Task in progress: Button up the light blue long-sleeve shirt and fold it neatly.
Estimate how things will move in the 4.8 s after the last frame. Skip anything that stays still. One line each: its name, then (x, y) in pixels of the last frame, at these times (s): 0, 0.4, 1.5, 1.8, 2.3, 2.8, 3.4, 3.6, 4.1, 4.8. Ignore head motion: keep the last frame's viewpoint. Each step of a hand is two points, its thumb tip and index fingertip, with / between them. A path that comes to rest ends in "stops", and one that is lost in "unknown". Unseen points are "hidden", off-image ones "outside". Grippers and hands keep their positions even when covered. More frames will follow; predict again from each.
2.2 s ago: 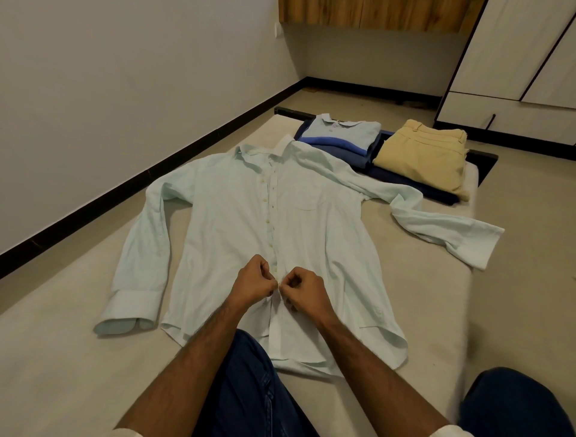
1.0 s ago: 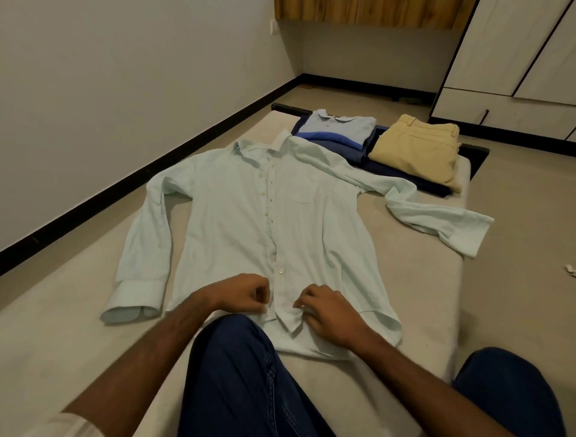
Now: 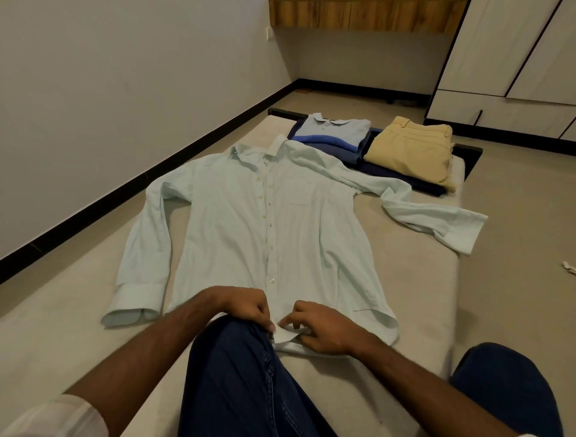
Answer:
left hand: (274, 329)/(267, 336) (254, 273)/(256, 272) (277, 277)/(270, 276) (282, 285)/(276, 278) (277, 280)/(273, 277) (272, 281)/(273, 283) (283, 282)/(282, 283) (271, 278)/(268, 284) (263, 265)/(260, 269) (279, 276)/(276, 272)
right hand: (298, 332)/(281, 322) (287, 319)/(287, 327) (288, 279)/(280, 277) (287, 279)/(279, 277) (279, 279)/(281, 278) (280, 285)/(282, 281) (288, 279)/(287, 282) (291, 264)/(290, 269) (284, 269)/(286, 274) (289, 267)/(291, 268)

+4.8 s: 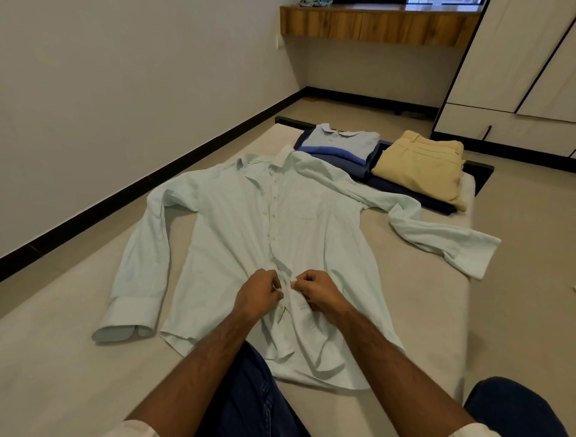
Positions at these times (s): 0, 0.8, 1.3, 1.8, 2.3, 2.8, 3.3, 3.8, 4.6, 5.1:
left hand: (281, 295)/(277, 290) (278, 291)/(275, 288) (275, 289)/(276, 286) (274, 286)/(273, 282) (277, 287)/(269, 276) (269, 259)/(269, 257) (270, 258)/(269, 257) (273, 257)/(271, 256) (273, 255)/(270, 255) (271, 259)/(268, 252)
right hand: (291, 286)/(294, 288) (281, 288)/(280, 292) (279, 293)/(282, 294) (283, 294)/(284, 294) (270, 264)/(284, 265) (287, 261)/(287, 262) (278, 255)/(282, 256) (282, 256)/(276, 259) (274, 262)/(277, 258) (284, 253)/(280, 251)

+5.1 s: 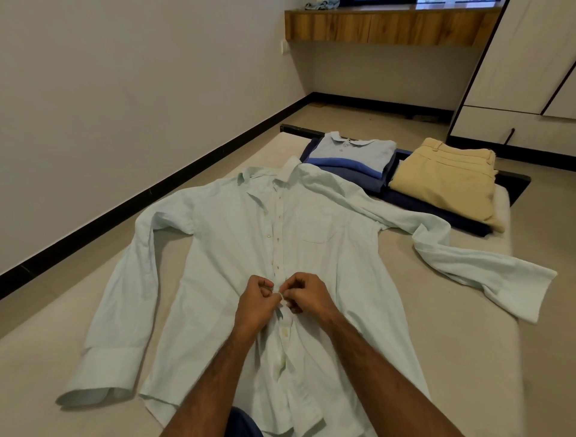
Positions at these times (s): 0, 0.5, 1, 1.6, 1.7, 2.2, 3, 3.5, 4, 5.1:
light blue long-sleeve shirt: (284, 268) (276, 283) (280, 279) (280, 280) (278, 281) (280, 284) (279, 275) stops
left hand: (275, 295)/(271, 286) (251, 272)/(259, 264) (272, 265)/(272, 264) (274, 265)/(274, 264) (274, 265)/(275, 264) (275, 263)/(275, 265) (277, 264)/(266, 258) (274, 239)/(272, 236) (273, 236)/(272, 234) (278, 237)/(275, 238)
right hand: (290, 287)/(286, 285) (270, 272)/(284, 264) (282, 261)/(283, 262) (278, 263)/(277, 264) (284, 262)/(278, 265) (276, 270)/(276, 265) (278, 242)/(281, 238) (287, 236)/(286, 239) (288, 238)/(285, 237) (277, 242)/(281, 240)

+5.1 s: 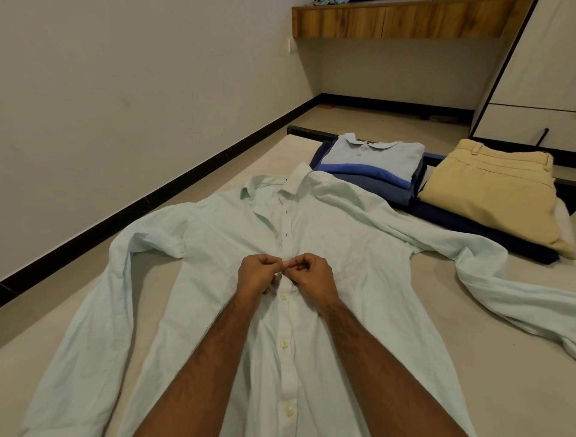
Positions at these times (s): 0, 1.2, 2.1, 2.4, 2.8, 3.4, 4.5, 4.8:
light blue long-sleeve shirt: (284, 314) (283, 299) (284, 298) (283, 299) (283, 299) (283, 299) (283, 291) (282, 292)
left hand: (284, 263)/(280, 264) (272, 239)/(275, 233) (280, 234)/(279, 234) (279, 235)/(281, 232) (279, 235)/(276, 231) (281, 240)/(281, 239) (282, 212)/(279, 207) (283, 207)/(282, 208)
right hand: (284, 270)/(288, 267) (277, 240)/(292, 232) (294, 227)/(297, 232) (285, 231)/(290, 231) (286, 235)/(283, 240) (279, 242)/(283, 237) (293, 210)/(294, 211) (288, 207)/(290, 211)

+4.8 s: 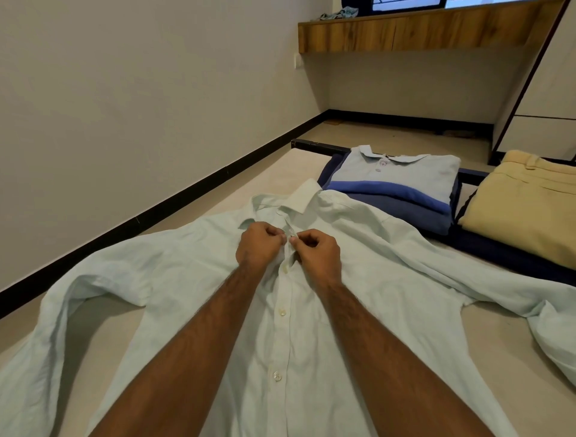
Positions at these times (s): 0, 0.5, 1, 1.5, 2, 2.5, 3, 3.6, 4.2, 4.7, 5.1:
light blue long-sleeve shirt: (281, 351) (281, 354) (281, 354) (282, 356) (281, 354) (281, 353) (279, 353) outside outside outside outside
left hand: (283, 235)/(283, 236) (283, 242)/(281, 240) (281, 242)/(277, 240) (281, 242)/(272, 234) (282, 239)/(256, 217) (269, 232)/(268, 215) (276, 240)/(268, 238) (270, 323)/(276, 329) outside outside outside
right hand: (289, 235)/(293, 241) (287, 239)/(287, 240) (288, 246)/(284, 244) (285, 246)/(287, 244) (282, 230)/(293, 227) (296, 230)/(294, 232) (300, 239)/(294, 237) (327, 268)/(322, 276) outside outside outside

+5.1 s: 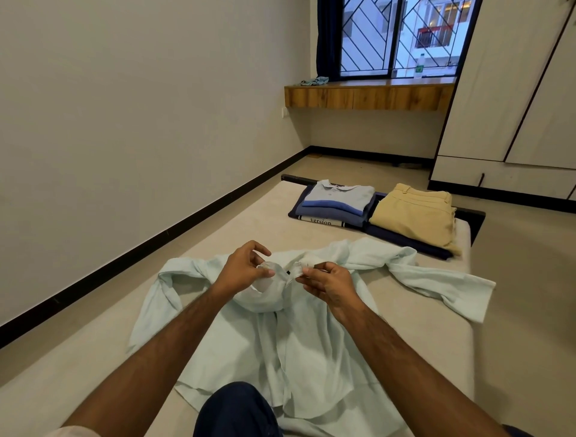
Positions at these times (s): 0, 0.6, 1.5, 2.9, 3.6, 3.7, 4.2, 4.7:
light blue long-sleeve shirt: (284, 330) (282, 333) (283, 335) (283, 334) (283, 333) (282, 333) (281, 331) (291, 309)
left hand: (275, 274)/(269, 257) (277, 277)/(276, 263) (275, 276)/(264, 269) (276, 273)/(265, 264) (274, 273)/(265, 260) (272, 275)/(265, 261) (274, 267)/(275, 248) (266, 248)/(284, 236)
right hand: (302, 270)/(306, 269) (285, 273)/(291, 273) (282, 280)/(284, 277) (276, 276)/(281, 275) (278, 276)/(283, 274) (278, 276)/(280, 275) (278, 280)/(287, 258) (301, 193)/(298, 197)

